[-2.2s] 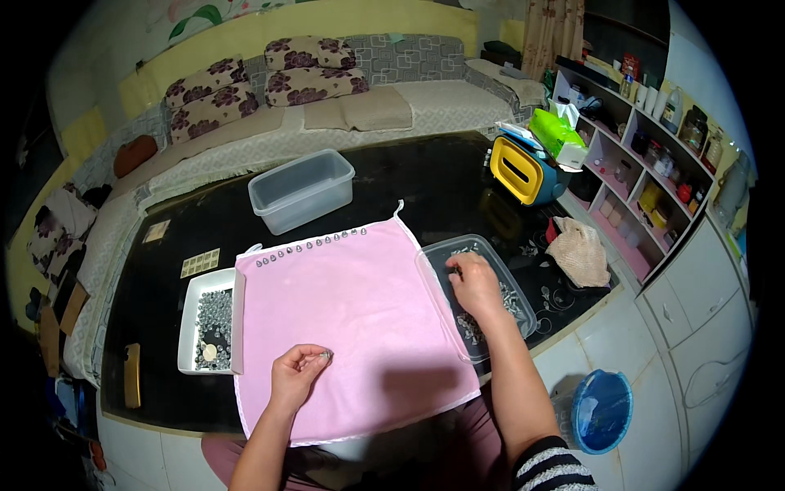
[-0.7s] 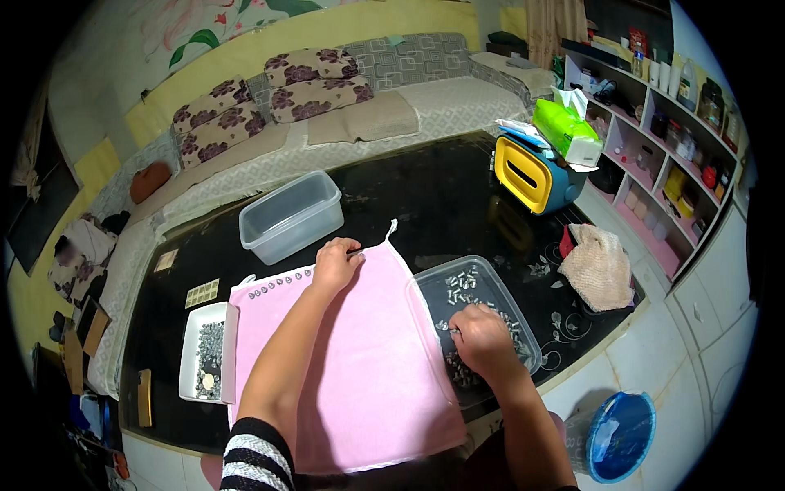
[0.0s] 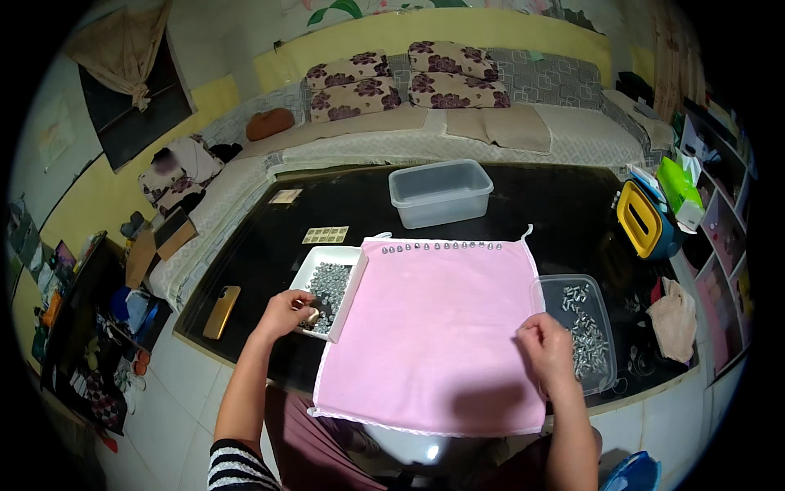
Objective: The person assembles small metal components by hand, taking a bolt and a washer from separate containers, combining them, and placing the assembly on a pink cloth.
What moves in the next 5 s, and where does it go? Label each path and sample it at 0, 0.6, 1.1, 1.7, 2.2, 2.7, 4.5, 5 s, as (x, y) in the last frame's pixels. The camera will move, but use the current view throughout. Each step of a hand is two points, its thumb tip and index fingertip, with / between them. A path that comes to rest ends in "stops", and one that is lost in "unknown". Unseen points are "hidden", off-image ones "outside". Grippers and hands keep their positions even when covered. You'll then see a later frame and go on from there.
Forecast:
small silver bolt: (519, 335) (458, 351) (452, 340) (450, 334) (449, 337) (448, 336) stops
left hand: (313, 309)/(312, 299) (322, 303)/(318, 302) (429, 325)/(433, 319) (440, 334)/(445, 328) (441, 337)/(448, 331) (440, 334)/(446, 329) stops
right hand: (523, 333)/(529, 331) (461, 351)/(464, 348) (456, 343)/(456, 340) (457, 335)/(455, 334) (455, 336)/(450, 336) (456, 335)/(452, 335) (449, 332)/(450, 341) (447, 336)/(451, 343)

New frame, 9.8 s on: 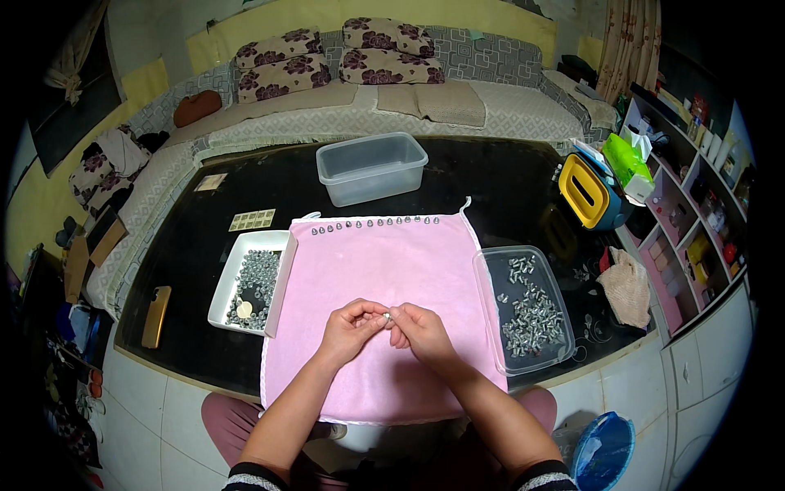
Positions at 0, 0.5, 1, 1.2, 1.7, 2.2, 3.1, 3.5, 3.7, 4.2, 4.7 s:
small silver bolt: (388, 317) (387, 315) (387, 315) (388, 315) (389, 315) (389, 317) (393, 324) (398, 313) (417, 261) (433, 239) (446, 219)
small silver nut: (385, 317) (384, 315) (383, 315) (385, 315) (387, 315) (387, 317) (390, 324) (397, 312) (416, 261) (432, 239) (446, 220)
left hand: (382, 318)/(386, 312) (383, 318)/(384, 312) (383, 318)/(385, 312) (383, 318)/(385, 312) (385, 318)/(387, 312) (383, 320)/(385, 314) (388, 327)/(388, 321) (392, 316)/(393, 310) (411, 264)/(409, 260) (439, 219)/(436, 216) (422, 234)/(422, 222)

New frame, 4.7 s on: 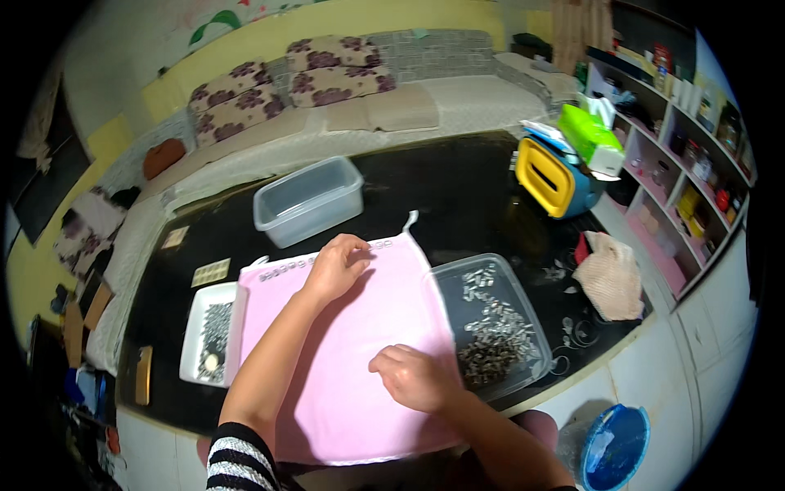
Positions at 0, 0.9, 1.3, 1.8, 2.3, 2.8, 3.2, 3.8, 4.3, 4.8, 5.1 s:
small silver bolt: hidden (367, 369) (356, 358) (348, 348) stops
small silver nut: hidden hidden (284, 345) (345, 347) stops
left hand: (365, 264)/(364, 250) (229, 348)/(223, 344) (284, 348)/(281, 344) (340, 350)/(341, 344) stops
right hand: (392, 370)/(379, 369) (373, 370)/(375, 367) (359, 361)/(359, 358) (353, 349)/(351, 345) (350, 348)/(349, 342) (350, 348)/(347, 342) (349, 347)/(348, 339) (347, 345)/(346, 343) stops

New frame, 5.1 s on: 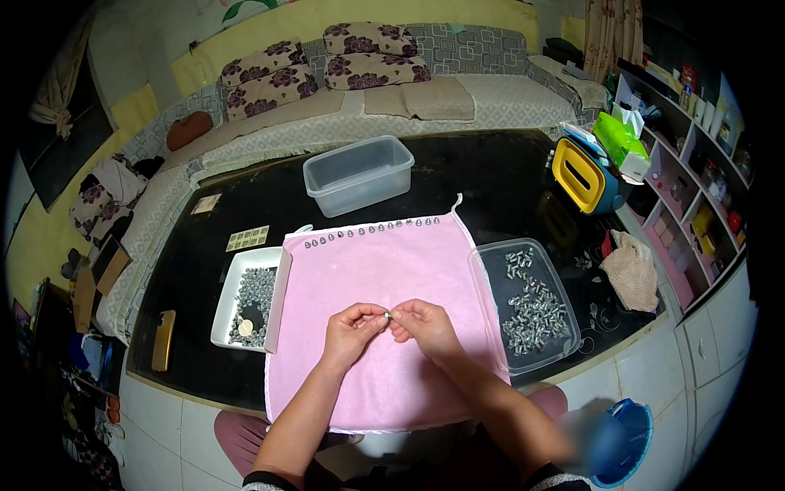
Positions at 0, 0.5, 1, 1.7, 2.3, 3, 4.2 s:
right hand: (396, 311)/(392, 317) (396, 309)/(393, 330) (395, 308)/(393, 334) (394, 310)/(394, 331) (395, 312)/(394, 332) (395, 311)/(393, 315) (397, 309)/(393, 319)

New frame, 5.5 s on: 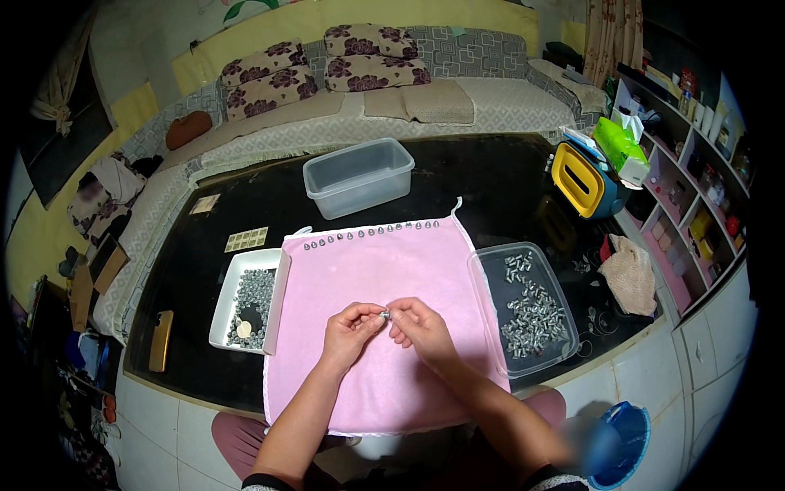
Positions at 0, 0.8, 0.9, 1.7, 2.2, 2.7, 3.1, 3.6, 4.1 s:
right hand: (396, 311)/(390, 320) (396, 312)/(392, 324) (398, 309)/(393, 321) (396, 312)/(392, 327) (396, 310)/(393, 328) (396, 311)/(392, 329) (395, 312)/(391, 331) (399, 324)/(400, 348) (495, 306)/(500, 312)

